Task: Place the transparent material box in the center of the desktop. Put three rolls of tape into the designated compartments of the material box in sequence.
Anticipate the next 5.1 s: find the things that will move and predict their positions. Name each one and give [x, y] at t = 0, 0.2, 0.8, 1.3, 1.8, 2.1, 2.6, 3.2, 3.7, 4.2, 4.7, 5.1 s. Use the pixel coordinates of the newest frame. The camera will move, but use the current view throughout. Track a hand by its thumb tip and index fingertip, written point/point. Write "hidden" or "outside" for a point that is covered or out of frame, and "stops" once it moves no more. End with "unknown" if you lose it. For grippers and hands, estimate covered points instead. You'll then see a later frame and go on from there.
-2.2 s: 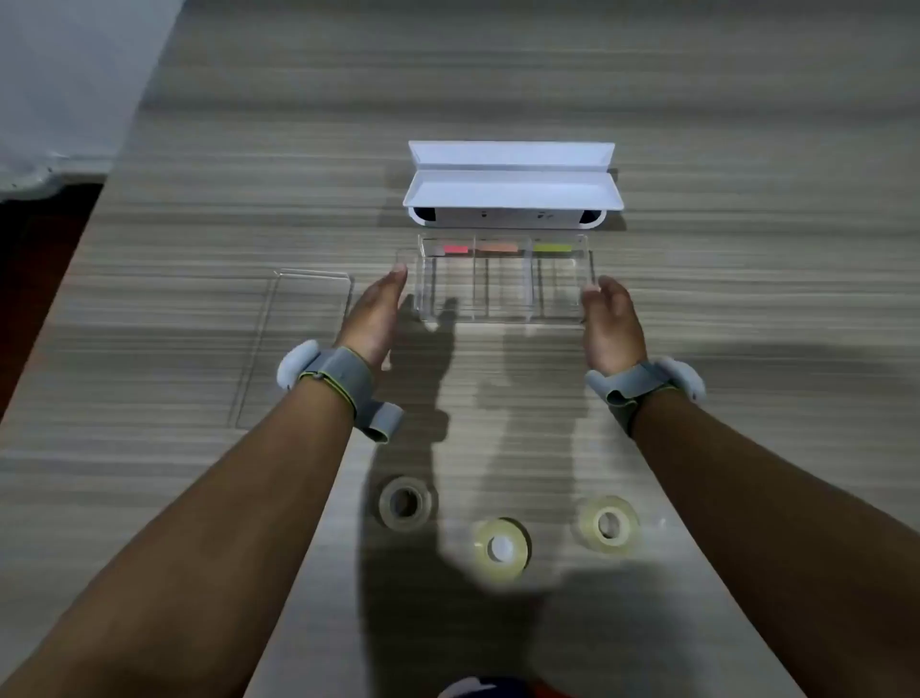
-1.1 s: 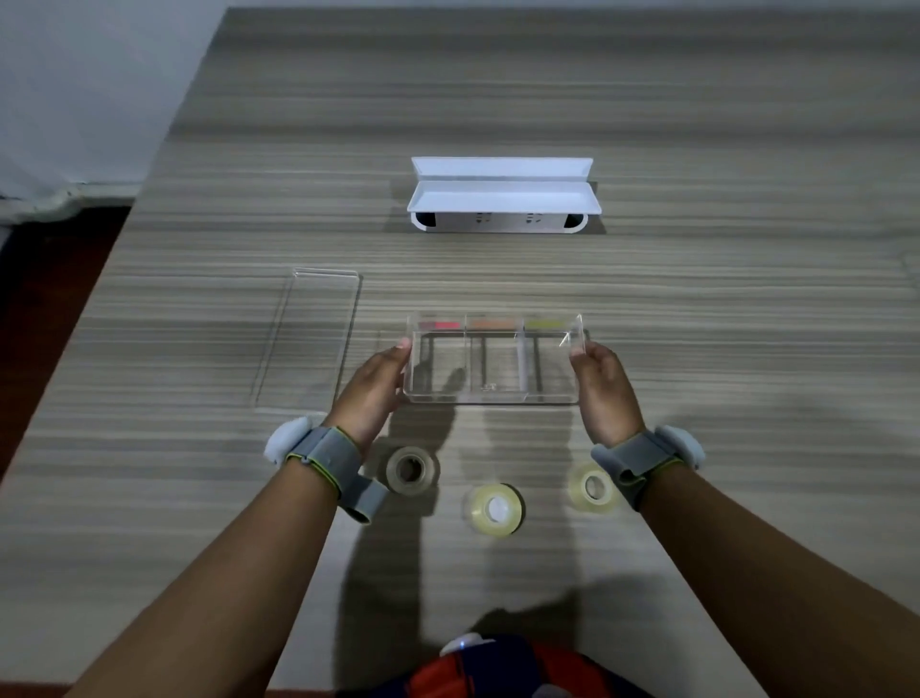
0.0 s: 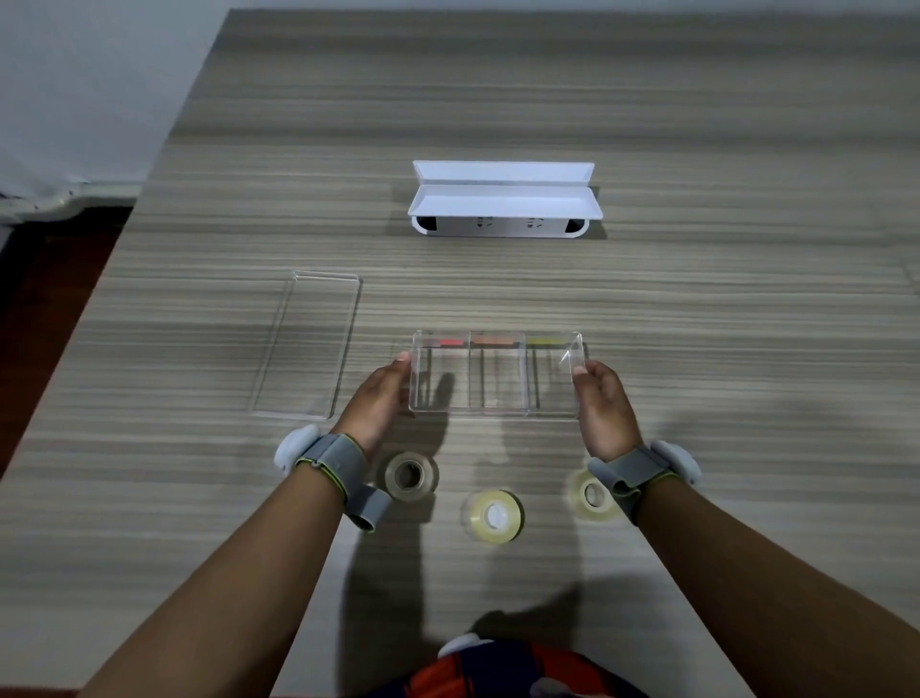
whitish clear tape roll: [410, 475] [410, 475] [410, 475] [418, 476] [424, 475] [427, 424] [448, 368] [451, 384] [442, 381] stops
yellow tape roll with white core: [494, 515] [494, 515] [494, 515] [493, 516] [509, 512] [510, 512] [511, 513] [511, 513] [509, 513] [510, 511] [504, 486] [508, 390]
left hand: [404, 351]/[424, 364] [392, 358]/[394, 364] [434, 486]/[412, 429] [426, 506]/[421, 439] [434, 505]/[425, 443] [440, 451]/[426, 392] [451, 389]/[449, 338] [445, 397]/[445, 367] [449, 383]/[450, 345] [442, 408]/[403, 327] stops
right hand: [576, 367]/[577, 360] [580, 374]/[595, 353] [522, 478]/[524, 426] [476, 555]/[475, 473] [493, 544]/[497, 477] [496, 544]/[498, 478] [498, 545]/[500, 480] [497, 541]/[498, 478] [496, 544]/[498, 482] [497, 544]/[499, 482] [485, 520]/[496, 461] [485, 415]/[502, 368]

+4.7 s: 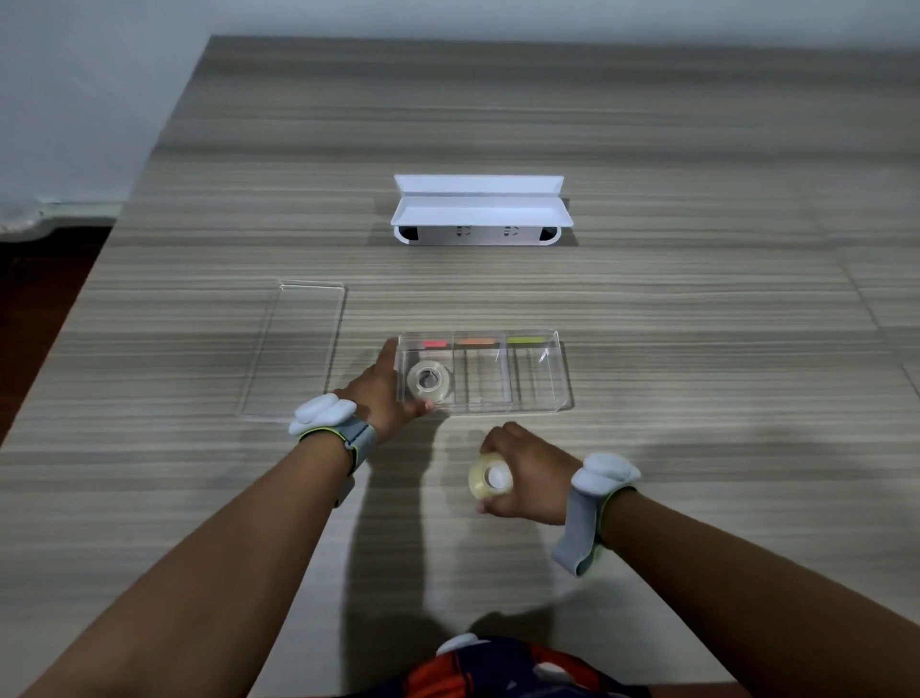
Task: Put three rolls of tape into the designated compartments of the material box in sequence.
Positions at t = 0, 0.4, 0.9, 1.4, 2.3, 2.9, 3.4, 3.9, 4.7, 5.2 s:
yellow tape roll with white core: [492, 476] [491, 384] [475, 370] [475, 379] stops
pale yellow tape roll: [577, 479] [577, 479] [577, 479] [577, 479] [577, 479] [573, 474] [611, 410] [555, 349] [525, 372] [526, 377]
right hand: [475, 508]/[483, 453] [471, 408]/[486, 364] [475, 385]/[461, 343] [476, 391]/[464, 348] [551, 466]/[550, 418] [559, 504]/[563, 455] [587, 419]/[611, 393] [544, 368]/[547, 323] [521, 391]/[511, 347] [519, 396]/[508, 354]

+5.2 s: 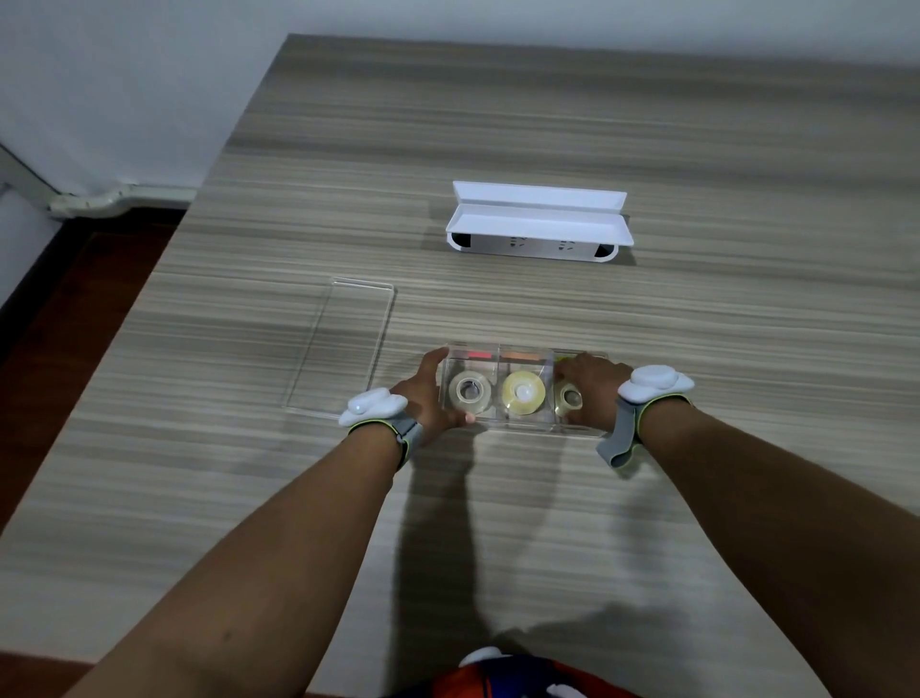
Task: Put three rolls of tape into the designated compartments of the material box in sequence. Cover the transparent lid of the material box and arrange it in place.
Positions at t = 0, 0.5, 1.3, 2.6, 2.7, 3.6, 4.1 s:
transparent rectangular lid: [341, 350] [341, 350] [341, 350] [344, 344] [348, 323] [502, 321] [525, 307]
left hand: [475, 414]/[442, 344] [474, 415]/[442, 343] [474, 413]/[444, 343] [292, 390]/[306, 378] [291, 382]/[293, 369] [418, 296]/[422, 286] [429, 298]/[441, 319]
right hand: [561, 417]/[553, 372] [572, 395]/[566, 369] [603, 399]/[601, 397] [608, 401]/[603, 403] [609, 402]/[604, 402] [617, 322]/[600, 316] [627, 311]/[618, 303]

